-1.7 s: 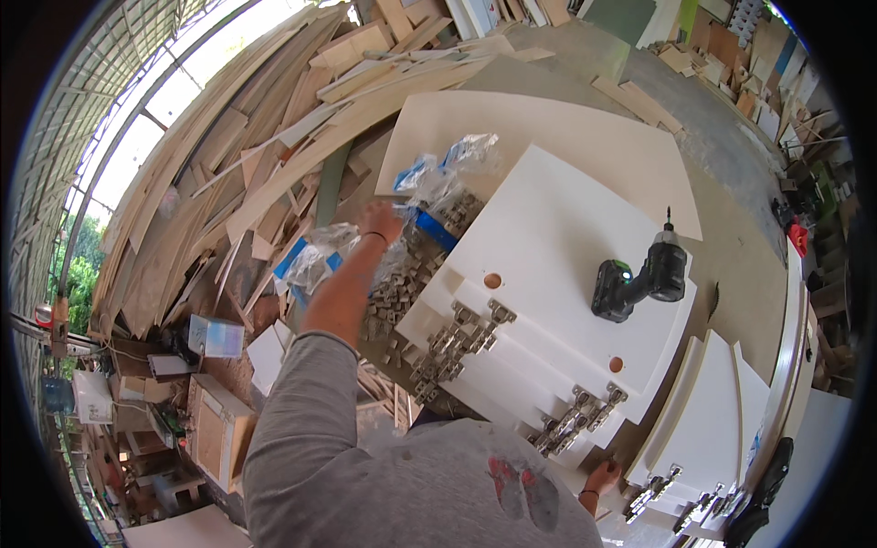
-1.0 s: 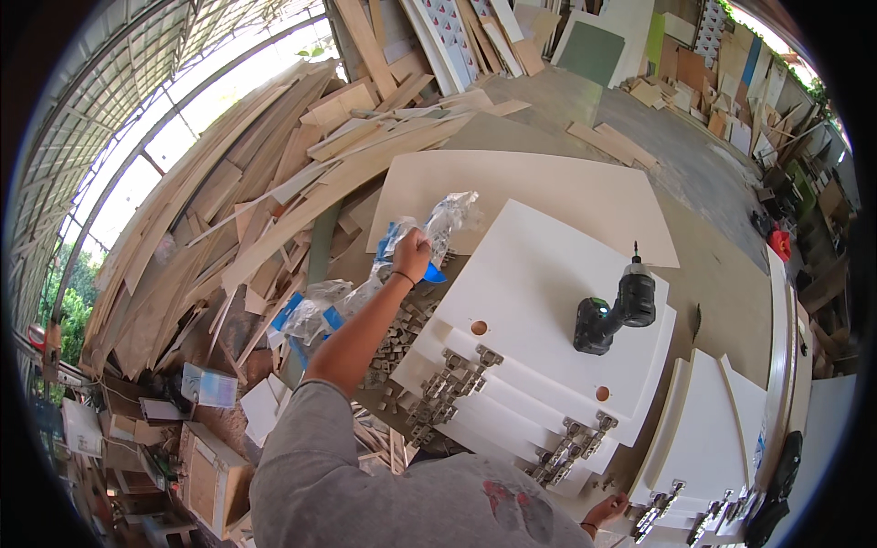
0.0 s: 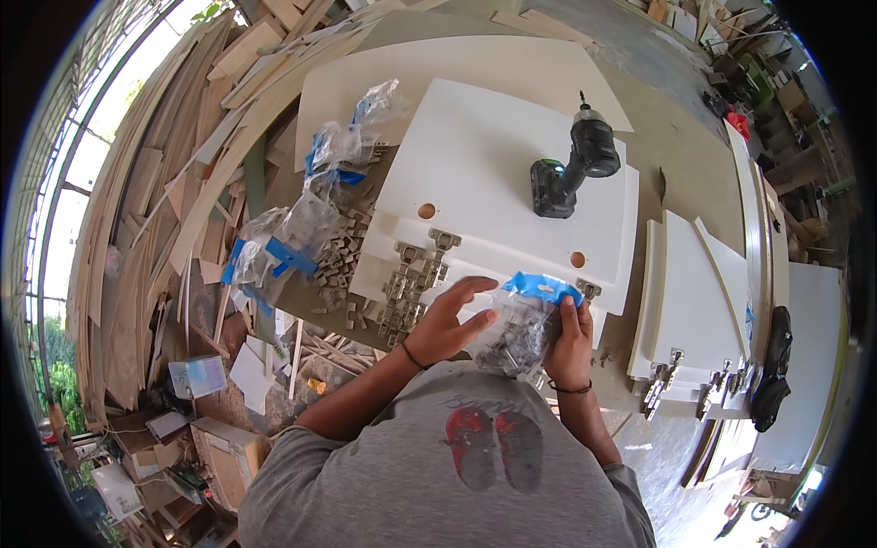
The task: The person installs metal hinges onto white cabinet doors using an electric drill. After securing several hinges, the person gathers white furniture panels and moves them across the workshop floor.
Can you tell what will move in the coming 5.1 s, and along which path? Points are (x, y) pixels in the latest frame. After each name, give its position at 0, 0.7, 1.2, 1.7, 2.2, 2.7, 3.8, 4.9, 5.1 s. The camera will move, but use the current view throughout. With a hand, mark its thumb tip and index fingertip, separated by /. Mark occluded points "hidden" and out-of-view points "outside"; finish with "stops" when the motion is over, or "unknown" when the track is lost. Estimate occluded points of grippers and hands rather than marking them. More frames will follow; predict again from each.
clear plastic hinge bag with blue header: (522, 323) (486, 277) (504, 270) (501, 289) (512, 339) (509, 339) (499, 366) (438, 366) (412, 349)
left hand: (491, 305)/(495, 290) (447, 253)/(461, 250) (465, 260)/(484, 259) (481, 279)/(490, 281) (507, 319)/(505, 306) (507, 318)/(499, 316) (506, 369)/(499, 364) (459, 308)/(450, 332) (401, 232)/(399, 256)
right hand: (569, 299)/(553, 296) (519, 330)/(514, 331) (559, 309)/(561, 303) (525, 330)/(532, 327) (543, 320)/(544, 319) (546, 313)/(542, 311) (517, 346)/(514, 356) (451, 382)/(444, 386) (427, 387)/(421, 391)

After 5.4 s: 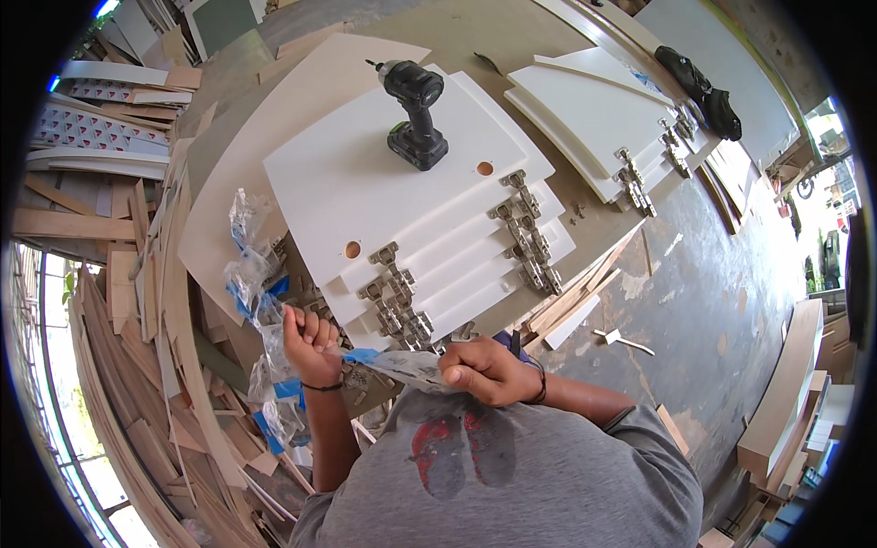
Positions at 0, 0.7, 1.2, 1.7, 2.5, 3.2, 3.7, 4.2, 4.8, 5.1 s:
clear plastic hinge bag with blue header: (404, 367) (430, 369) (418, 323) (450, 314) (443, 291) (443, 279) (305, 228) (252, 272) stops
metal cabinet hinge: hidden hidden hidden hidden hidden (327, 336) (309, 369) (296, 347) (339, 305) (346, 311)
left hand: (286, 307)/(303, 323) (440, 382)/(448, 356) (395, 318)/(418, 305) (424, 320)/(432, 297) (362, 294)/(383, 275) (327, 318)/(338, 303) (312, 357)/(317, 343) (317, 334)/(322, 322) (351, 305)/(362, 292) (351, 305)/(363, 292)
right hand: (448, 372)/(452, 378) (444, 364)/(450, 357) (452, 325)/(454, 307) (466, 301)/(466, 305) (468, 288)/(472, 298) (466, 256)/(450, 242) (303, 207)/(299, 210) (331, 336)/(322, 305) (390, 302)/(385, 284) (391, 304)/(387, 281)

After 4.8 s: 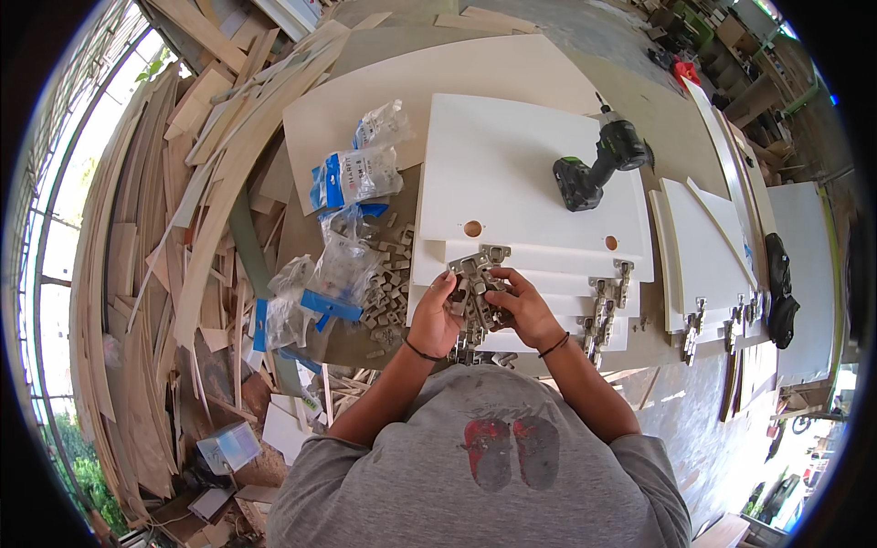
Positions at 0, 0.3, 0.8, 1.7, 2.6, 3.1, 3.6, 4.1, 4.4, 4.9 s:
metal cabinet hinge: (476, 275) (476, 283) (482, 284) (544, 285) (613, 245) (612, 247) stops
metal cabinet hinge: hidden hidden hidden (455, 306) (433, 316) (421, 310) (432, 306) (460, 292) (451, 287) (471, 244)
small metal hinge cover plates: hidden hidden hidden hidden (443, 296) (430, 292) (440, 284) (451, 264) (446, 263) (425, 272)
left hand: (453, 275)/(467, 270) (451, 274)/(467, 271) (456, 288)/(481, 287) (448, 280)/(470, 273) (430, 284)/(451, 274) (415, 281)/(434, 267) (424, 274)/(443, 262) (437, 259)/(451, 245) (429, 257)/(445, 247) (410, 261)/(423, 249)
right hand: (487, 296)/(486, 277) (486, 299)/(490, 276) (471, 314)/(478, 278) (521, 301)/(519, 274) (610, 254)/(611, 249) (608, 253)/(613, 254) (600, 252)/(611, 244) (472, 314)/(474, 289) (477, 304)/(473, 289) (472, 283)/(470, 278)

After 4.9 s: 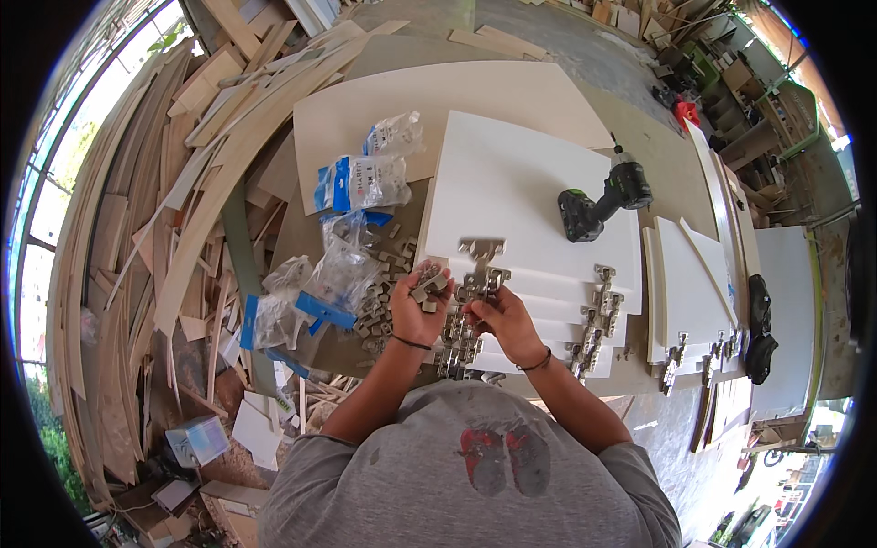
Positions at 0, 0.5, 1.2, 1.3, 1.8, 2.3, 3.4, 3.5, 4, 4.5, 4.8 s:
small metal hinge cover plates: (429, 286) (402, 302) (419, 298) (422, 298) (423, 304) (417, 302) (446, 313) (447, 313) (385, 284) hidden hidden
small clear packet of screws: hidden hidden hidden hidden hidden hidden (485, 277) (505, 277) (534, 337) (495, 333) (482, 347)
left hand: (416, 274)/(429, 263) (389, 289)/(402, 277) (405, 285)/(423, 270) (409, 287)/(425, 272) (410, 291)/(426, 276) (407, 292)/(423, 274) (432, 287)/(457, 283) (430, 284)/(458, 283) (385, 276)/(386, 273) (483, 325)/(491, 318) (476, 332)/(481, 331)
right hand: (475, 303)/(473, 297) (477, 281)/(472, 287) (488, 289)/(481, 291) (487, 290)/(479, 287) (472, 279)/(478, 253) (482, 266)/(480, 251) (500, 278)/(500, 278) (521, 275)/(521, 276) (549, 333)/(549, 332) (506, 331)/(504, 327) (503, 351)/(502, 346)

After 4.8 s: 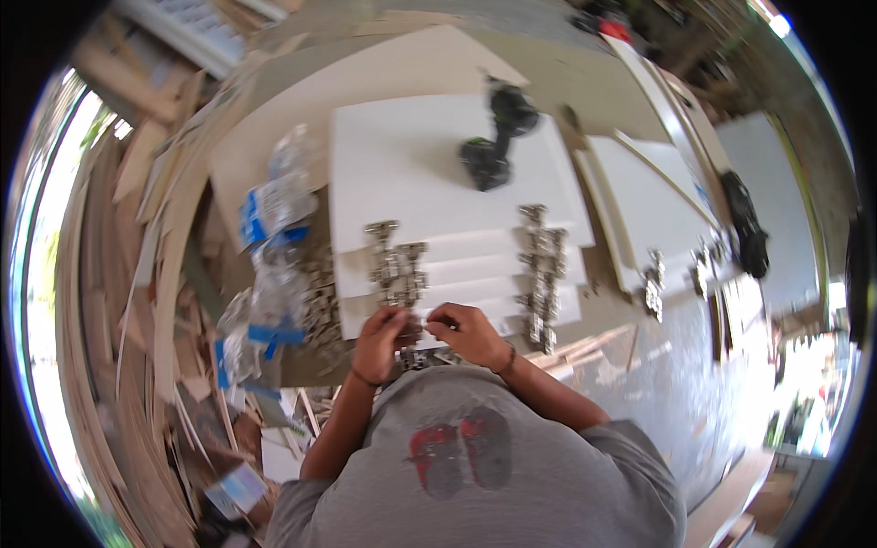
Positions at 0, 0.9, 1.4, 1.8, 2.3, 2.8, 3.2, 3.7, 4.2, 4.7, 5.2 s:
handful of small dark screws: hidden (578, 297) (578, 297) (538, 301) (474, 308) (473, 324) (460, 325) (454, 320) stops
left hand: (402, 314)/(409, 312) (347, 326)/(337, 314) (391, 315)/(384, 305) (403, 307)/(398, 297) (474, 293)/(485, 291) (493, 300)/(501, 306) (474, 300)/(484, 307) (462, 294)/(474, 299) stops
right hand: (433, 326)/(433, 321) (579, 298)/(588, 282) (581, 304)/(577, 301) (579, 297)/(576, 296) (582, 284)/(578, 281) (548, 294)/(546, 288) (582, 300)/(585, 284) (584, 313)/(578, 307) stops

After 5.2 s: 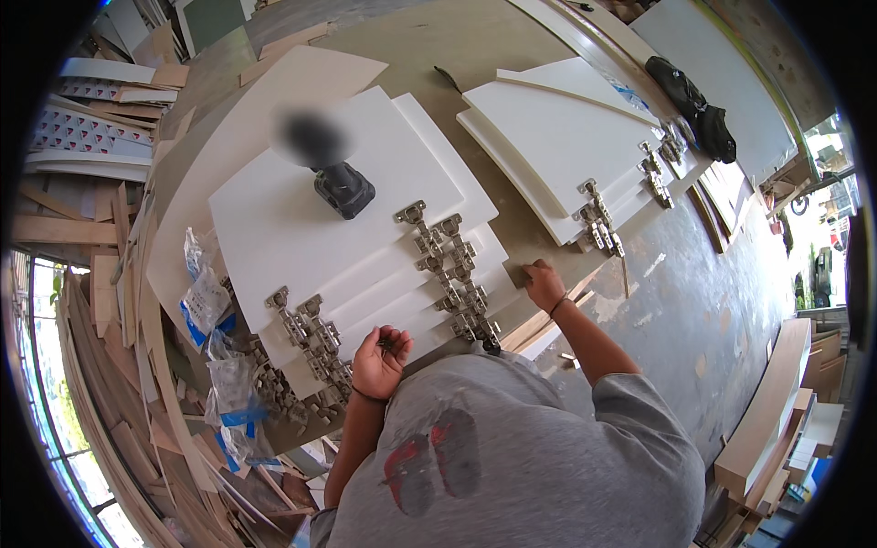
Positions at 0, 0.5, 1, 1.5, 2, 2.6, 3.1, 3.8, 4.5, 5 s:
handful of small dark screws: (388, 348) (391, 345) (386, 347) (417, 318) (411, 327) (416, 320) (414, 329) (438, 314) (373, 333) (359, 335)
black cordless drill: (329, 164) (329, 164) (329, 164) (329, 164) (329, 164) (329, 164) (329, 164) (329, 164) (329, 163) (316, 227)
left hand: (373, 330)/(385, 331) (370, 332)/(382, 335) (371, 329)/(383, 331) (411, 297)/(425, 301) (410, 307)/(422, 299) (408, 300)/(425, 300) (405, 311)/(417, 304) (404, 310)/(422, 307) (329, 341)/(336, 339) (303, 350)/(311, 342)
right hand: (530, 278)/(525, 271) (526, 278)/(527, 278) (519, 270)/(519, 269) (446, 315)/(441, 310) (517, 286)/(515, 281) (454, 311)/(450, 302) (497, 271)/(494, 264) (443, 312)/(436, 303) (340, 177)/(355, 148) (335, 214)/(337, 199)

